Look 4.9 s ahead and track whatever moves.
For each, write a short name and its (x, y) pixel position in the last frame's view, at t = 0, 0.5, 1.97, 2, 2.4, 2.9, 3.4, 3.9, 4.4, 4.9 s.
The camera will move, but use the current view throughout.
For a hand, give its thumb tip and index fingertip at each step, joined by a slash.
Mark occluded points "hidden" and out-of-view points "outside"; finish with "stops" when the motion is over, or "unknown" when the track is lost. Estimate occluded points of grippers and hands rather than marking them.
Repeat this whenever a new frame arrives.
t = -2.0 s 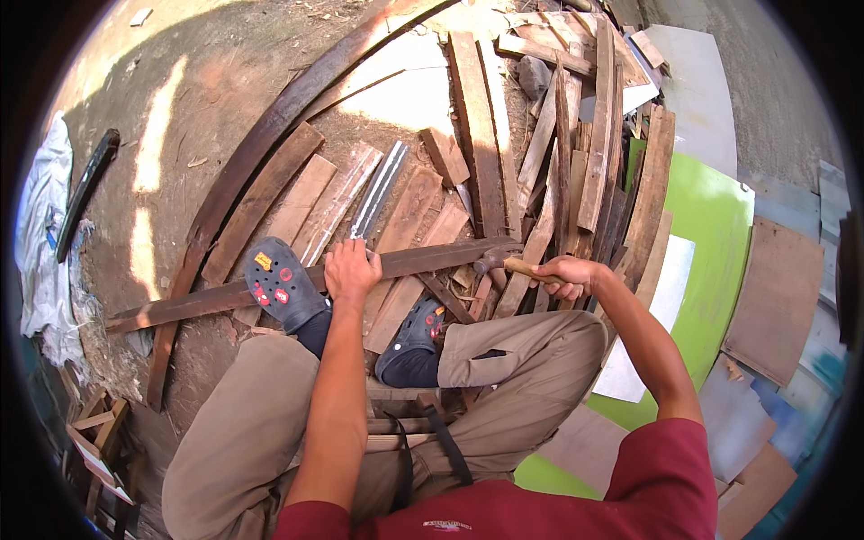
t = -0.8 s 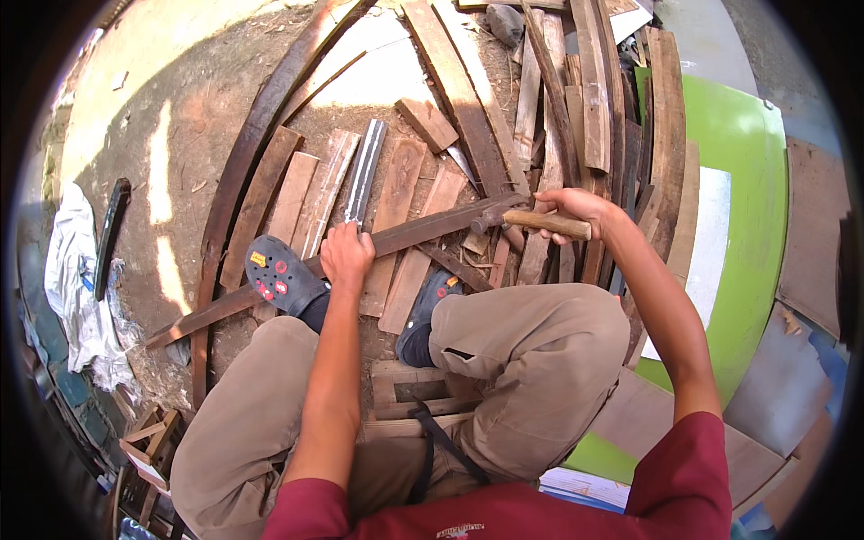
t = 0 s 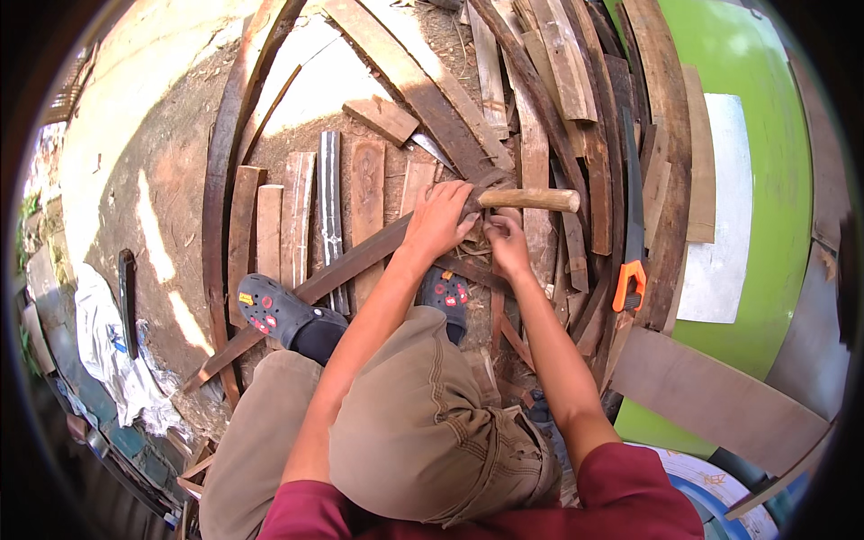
claw hammer with wooden handle: (520, 198) (520, 198) (532, 168) (533, 169) (534, 169) (527, 169) (529, 174) (539, 179) stops
long dark wooden beam: (354, 263) (354, 262) (356, 265) (357, 266) (363, 260) (349, 267) (338, 274) (333, 279) stops
left hand: (474, 217)/(470, 184) (472, 222)/(464, 193) (484, 209)/(467, 197) (483, 208)/(466, 198) (483, 207)/(468, 196) (481, 210)/(472, 191) (474, 231)/(456, 190) (477, 231)/(462, 189) (405, 203)/(396, 197) (406, 205)/(394, 196)
right hand: (490, 225)/(492, 215) (470, 242)/(476, 214) (457, 217)/(463, 212) (460, 218)/(467, 213) (461, 217)/(465, 213) (611, 137)/(573, 132) (590, 117)/(585, 135) (604, 125)/(591, 142) (616, 135)/(600, 146) (618, 143)/(602, 155)

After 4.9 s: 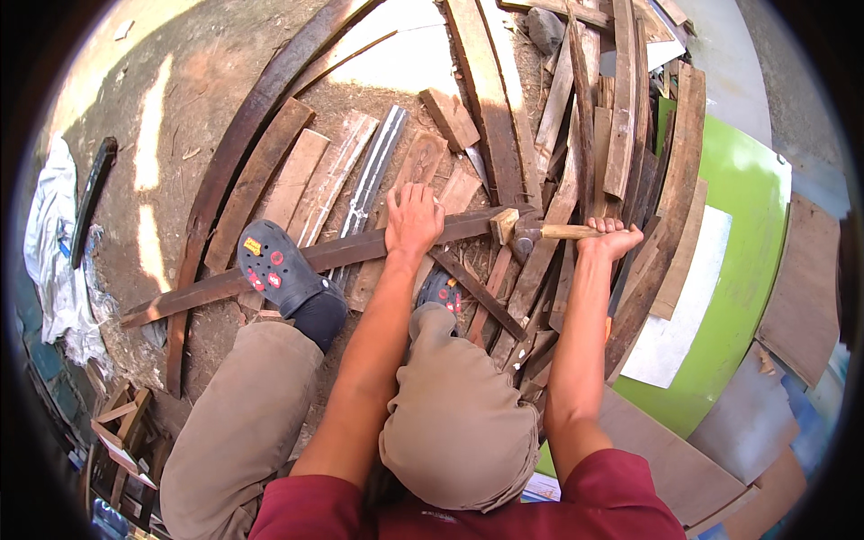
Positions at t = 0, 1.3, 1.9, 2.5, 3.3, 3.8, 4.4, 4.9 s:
claw hammer with wooden handle: (559, 231) (565, 232) (567, 239) (567, 231) (584, 220) (567, 218) (575, 220) (571, 228)
left hand: (439, 207)/(429, 195) (458, 218)/(440, 198) (421, 205)/(417, 200) (424, 205)/(415, 201) (427, 192)/(423, 194) (415, 193)/(409, 192) (397, 215)/(391, 216) (399, 220)/(392, 218)
right hand: (634, 225)/(619, 229) (632, 221)/(620, 226) (635, 227)/(623, 229) (636, 227)/(622, 225) (634, 209)/(627, 227) (618, 205)/(611, 222) (629, 206)/(626, 214) (629, 218)/(629, 222)

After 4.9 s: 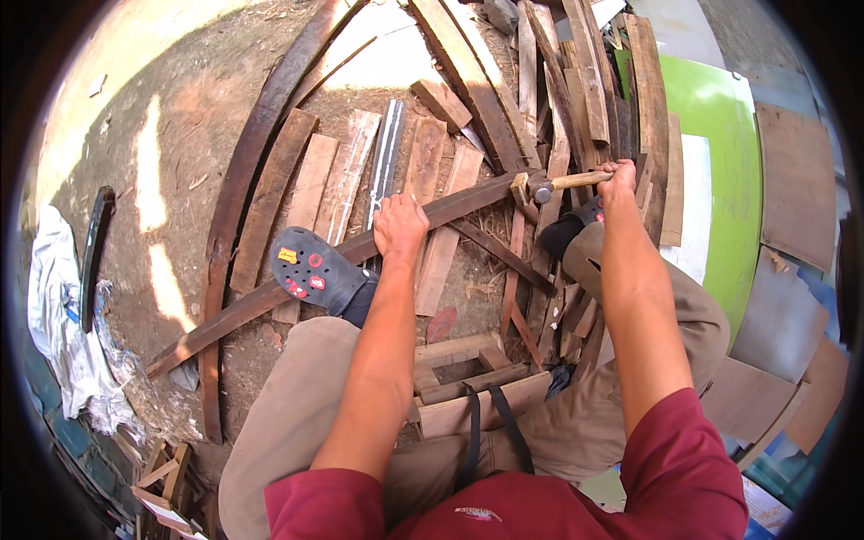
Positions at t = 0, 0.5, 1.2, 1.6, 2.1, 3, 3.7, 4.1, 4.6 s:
claw hammer with wooden handle: (570, 181) (563, 180) (559, 187) (558, 182) (566, 189) (560, 190) (547, 178) (539, 177) (531, 168)
long dark wooden beam: (354, 251) (355, 248) (364, 248) (370, 246) (367, 249) (367, 248) (383, 241) (369, 244) (367, 240)
left hand: (415, 203)/(407, 204) (411, 203)/(402, 204) (403, 207)/(396, 211) (429, 198)/(415, 201) (440, 199)/(429, 202) (434, 200)/(422, 200) (426, 197)/(410, 203) (433, 210)/(403, 206) (419, 234)/(394, 210)
right hand: (618, 159)/(619, 163) (616, 159)/(614, 166) (622, 164)/(610, 172) (614, 155)/(611, 169) (625, 169)/(622, 177) (624, 173)/(620, 181) (600, 131)/(590, 143) (591, 136)/(581, 141) (552, 146)/(547, 159)

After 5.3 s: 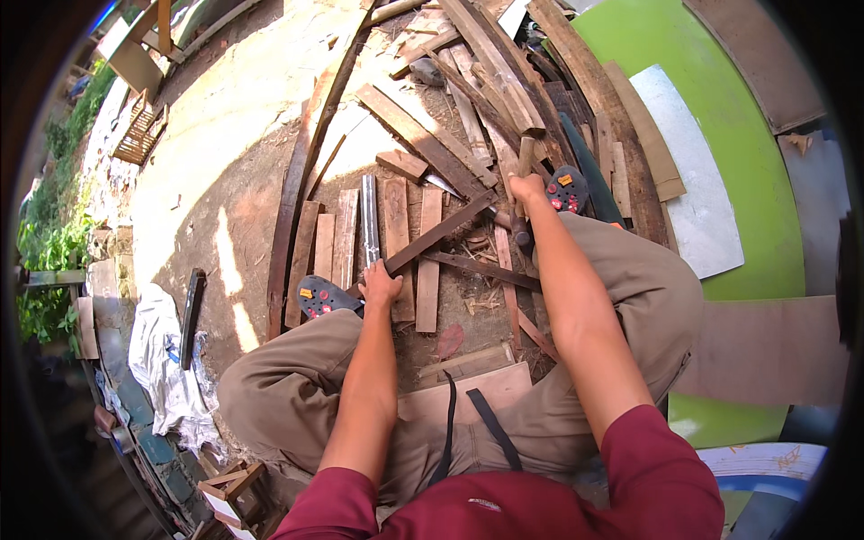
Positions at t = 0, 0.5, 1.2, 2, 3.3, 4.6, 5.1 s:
claw hammer with wooden handle: (522, 189) (558, 87) (598, 255) (553, 283) (568, 289) (593, 167) (528, 214)
long dark wooden beam: (378, 275) (378, 260) (384, 263) (310, 277) (322, 308) (328, 233) (359, 225)
left hand: (402, 279)/(378, 260) (392, 252)/(373, 238) (420, 240)/(404, 242) (319, 231)/(331, 270) (360, 290)/(338, 262) (356, 241)/(360, 192) (397, 208)/(399, 188)
right hand: (509, 175)/(520, 182) (533, 60)/(552, 73) (580, 227)/(580, 251) (526, 269)/(530, 294) (535, 266)/(539, 252) (579, 137)/(589, 158) (528, 227)/(530, 213)

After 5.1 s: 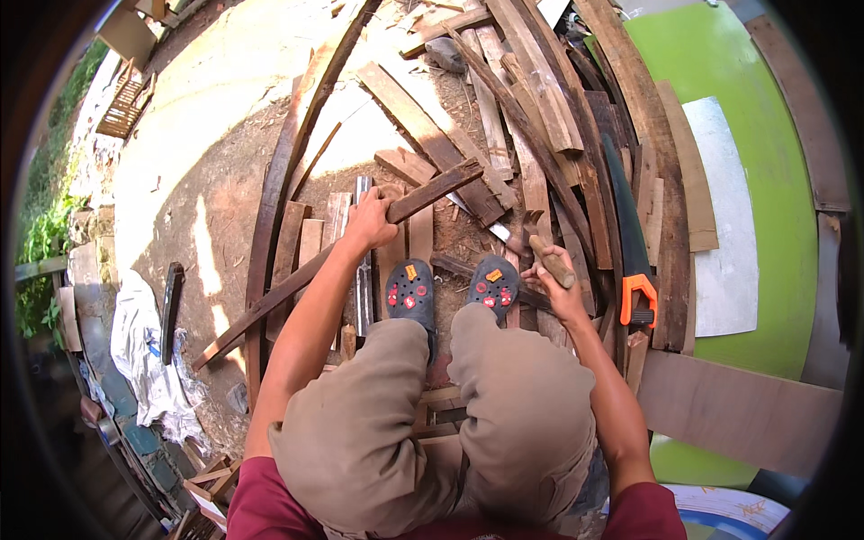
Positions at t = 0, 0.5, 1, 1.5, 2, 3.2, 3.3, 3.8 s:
claw hammer with wooden handle: (541, 252) (525, 272) (506, 203) (499, 182) (504, 186) (511, 159) (501, 172) (510, 189)
long dark wooden beam: (344, 246) (362, 244) stops
right hand: (539, 268)/(543, 252) (530, 270)/(522, 270) (503, 224)/(506, 215) (495, 201)/(502, 199) (499, 195)/(502, 201) (509, 176)/(505, 197) (501, 180)/(501, 202) (510, 196)/(509, 218)

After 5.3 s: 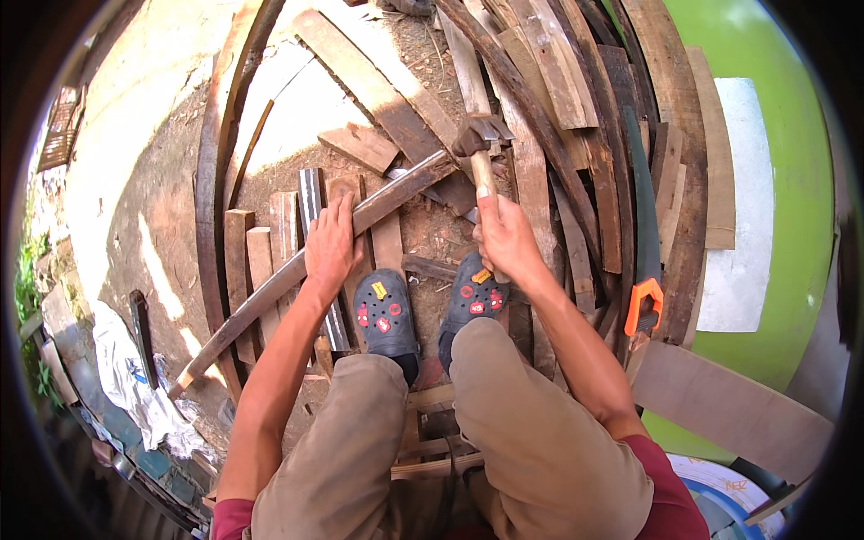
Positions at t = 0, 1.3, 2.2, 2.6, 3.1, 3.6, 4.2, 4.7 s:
claw hammer with wooden handle: (483, 182) (496, 218) (474, 223) (494, 217) (481, 210) (498, 187) (467, 206) (487, 191)
long dark wooden beam: (317, 254) (300, 267) (310, 261) stops
left hand: (356, 234)/(347, 191) (349, 252)/(323, 235) (363, 239)/(343, 222) (353, 244)/(333, 228) (393, 219)/(377, 190) (389, 219)/(376, 198) stops
right hand: (490, 181)/(484, 208) (490, 231)/(486, 257) (467, 237)/(471, 262) (483, 228)/(479, 252) (471, 222)/(475, 238) (484, 202)/(487, 221) (468, 211)/(477, 223) (481, 205)/(488, 224)

